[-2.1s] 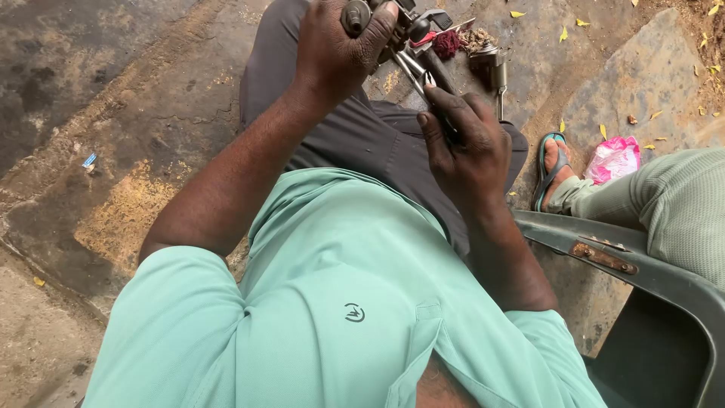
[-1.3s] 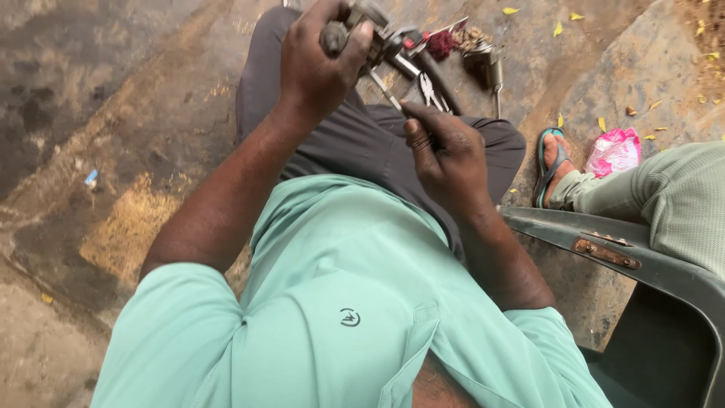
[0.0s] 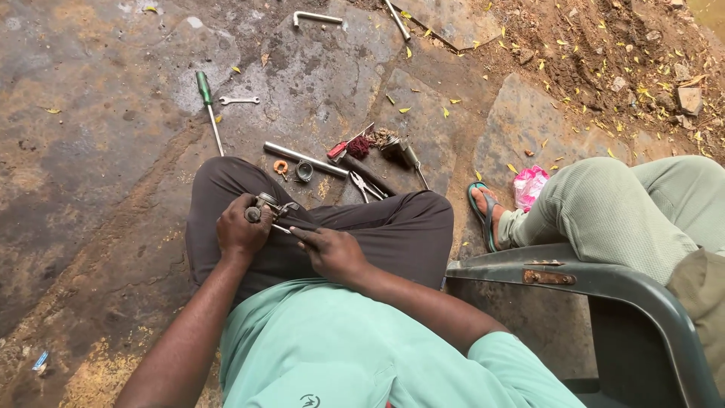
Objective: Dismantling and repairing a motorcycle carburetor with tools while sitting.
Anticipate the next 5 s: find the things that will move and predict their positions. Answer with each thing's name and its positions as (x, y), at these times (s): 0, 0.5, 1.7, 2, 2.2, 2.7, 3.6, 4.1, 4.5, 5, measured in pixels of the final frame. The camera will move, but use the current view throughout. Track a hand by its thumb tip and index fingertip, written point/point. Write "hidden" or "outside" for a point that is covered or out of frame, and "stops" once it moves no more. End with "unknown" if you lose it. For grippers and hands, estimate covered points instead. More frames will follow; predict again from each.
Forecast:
left hand: (267, 206)/(256, 203) (268, 208)/(257, 207) (268, 207)/(256, 206) (268, 209)/(256, 208) (266, 207)/(255, 207) (267, 207)/(254, 209) (269, 208)/(256, 208) (279, 225)/(257, 210) stops

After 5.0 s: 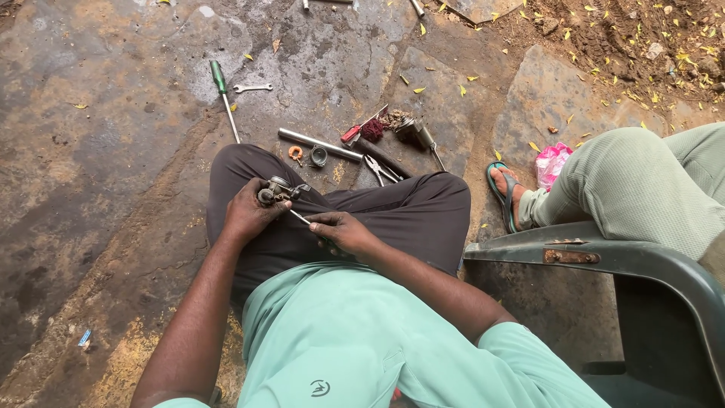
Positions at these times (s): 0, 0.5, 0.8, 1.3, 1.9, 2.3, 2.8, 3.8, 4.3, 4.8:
left hand: (290, 206)/(270, 192) (287, 209)/(267, 196) (281, 195)/(256, 175) (283, 190)/(285, 191) (284, 196)/(266, 185) (284, 199)/(267, 191) (282, 200)/(264, 194) (278, 195)/(259, 186) (282, 201)/(263, 193) (282, 209)/(262, 199)

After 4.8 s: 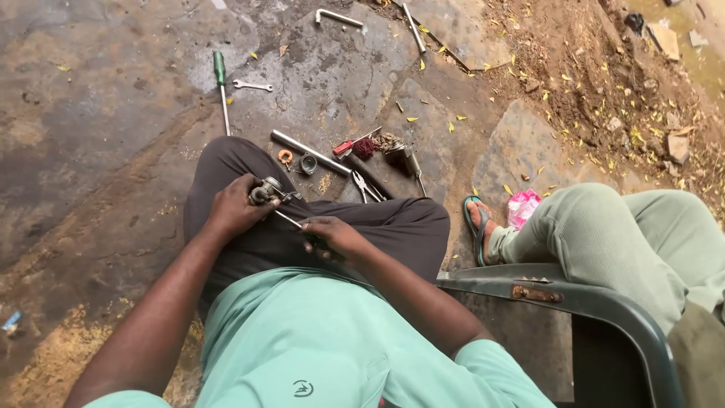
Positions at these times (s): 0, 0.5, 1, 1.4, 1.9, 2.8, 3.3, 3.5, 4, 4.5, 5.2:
metal carburetor: (265, 193) (265, 186) (269, 186) (265, 183) (267, 186) (254, 181) stops
green-handled screwdriver: (308, 231) (303, 217) (314, 219) (307, 218) (309, 218) (301, 199) stops
left hand: (277, 204)/(257, 191) (276, 193)/(260, 183) (278, 196)/(262, 186) (275, 194)/(259, 185) (278, 195)/(261, 187) (265, 183)/(257, 183) stops
right hand: (308, 226)/(295, 230) (299, 227)/(296, 207) (300, 221)/(302, 205) (302, 225)/(298, 208) (304, 222)/(304, 212) (312, 196)/(316, 193) (308, 204)/(318, 184) (311, 200)/(322, 188) (303, 207)/(309, 195) (312, 204)/(323, 178) (309, 197)/(317, 191)

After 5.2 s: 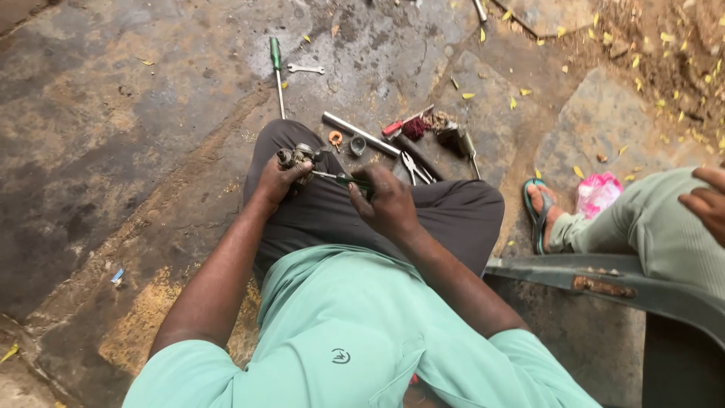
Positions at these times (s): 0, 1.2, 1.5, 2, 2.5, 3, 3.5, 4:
metal carburetor: (298, 161) (299, 159) (299, 160) (295, 163) (266, 149) (307, 163) (310, 170) (312, 169)
green-handled screwdriver: (341, 179) (344, 176) (345, 176) (352, 175) (677, 121) (391, 191) (351, 188) (354, 184)
left hand: (309, 163)/(304, 163) (310, 162)/(304, 164) (310, 164)/(304, 163) (305, 160)/(302, 159) (251, 132)/(271, 138) (313, 151)/(318, 162) (316, 158)/(320, 171) (321, 168)/(319, 172)
right hand: (350, 182)/(358, 177) (347, 185)/(356, 177) (349, 184)/(358, 178) (362, 176)/(370, 169) (682, 143)/(658, 126) (389, 199)/(395, 182) (352, 197)/(357, 184) (355, 192)/(360, 181)

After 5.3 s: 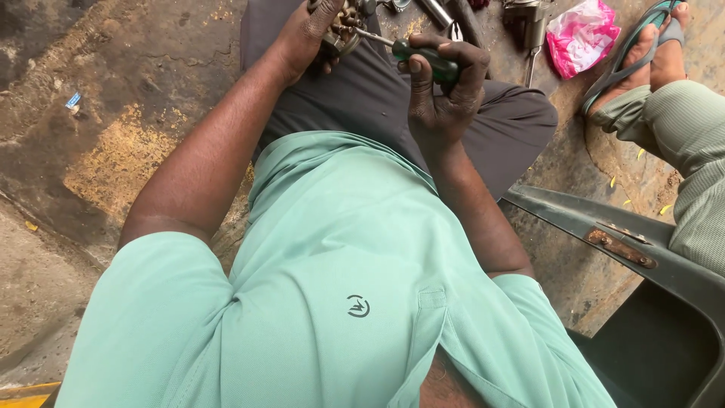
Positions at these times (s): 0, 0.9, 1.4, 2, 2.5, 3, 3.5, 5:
metal carburetor: (342, 23) (335, 20) (332, 31) (332, 30) (330, 30) (334, 31) (340, 19) (324, 31)
green-handled screwdriver: (403, 49) (408, 49) (406, 56) (405, 56) (400, 55) (419, 51) (419, 45) (406, 55)
left hand: outside/(345, 28) (348, 10)/(344, 23) (351, 28)/(341, 33) (350, 26)/(339, 32) (349, 25)/(338, 34) (349, 26)/(340, 32) (355, 13)/(344, 26) (339, 21)/(329, 32)
right hand: (413, 63)/(438, 50) (407, 62)/(438, 32) (400, 67)/(432, 37) (400, 67)/(424, 34) (399, 61)/(424, 35) (402, 56)/(433, 19) (411, 57)/(436, 29) (391, 65)/(419, 26)

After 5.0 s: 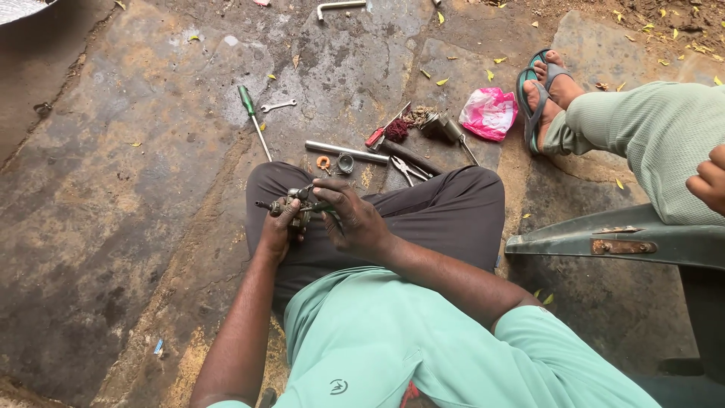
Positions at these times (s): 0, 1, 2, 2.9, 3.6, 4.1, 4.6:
metal carburetor: (292, 210) (291, 210) (290, 214) (290, 213) (273, 216) (290, 217) (289, 213)
green-handled screwdriver: (323, 206) (358, 185) hidden (474, 170) (550, 53) (436, 156) (382, 214)
left hand: (298, 200)/(297, 208) (298, 199)/(300, 206) (297, 202)/(298, 210) (295, 202)/(295, 210) (276, 204)/(283, 210) (296, 202)/(299, 213) (296, 200)/(296, 211)
right hand: (321, 214)/(316, 191) (352, 177)/(321, 158) unknown

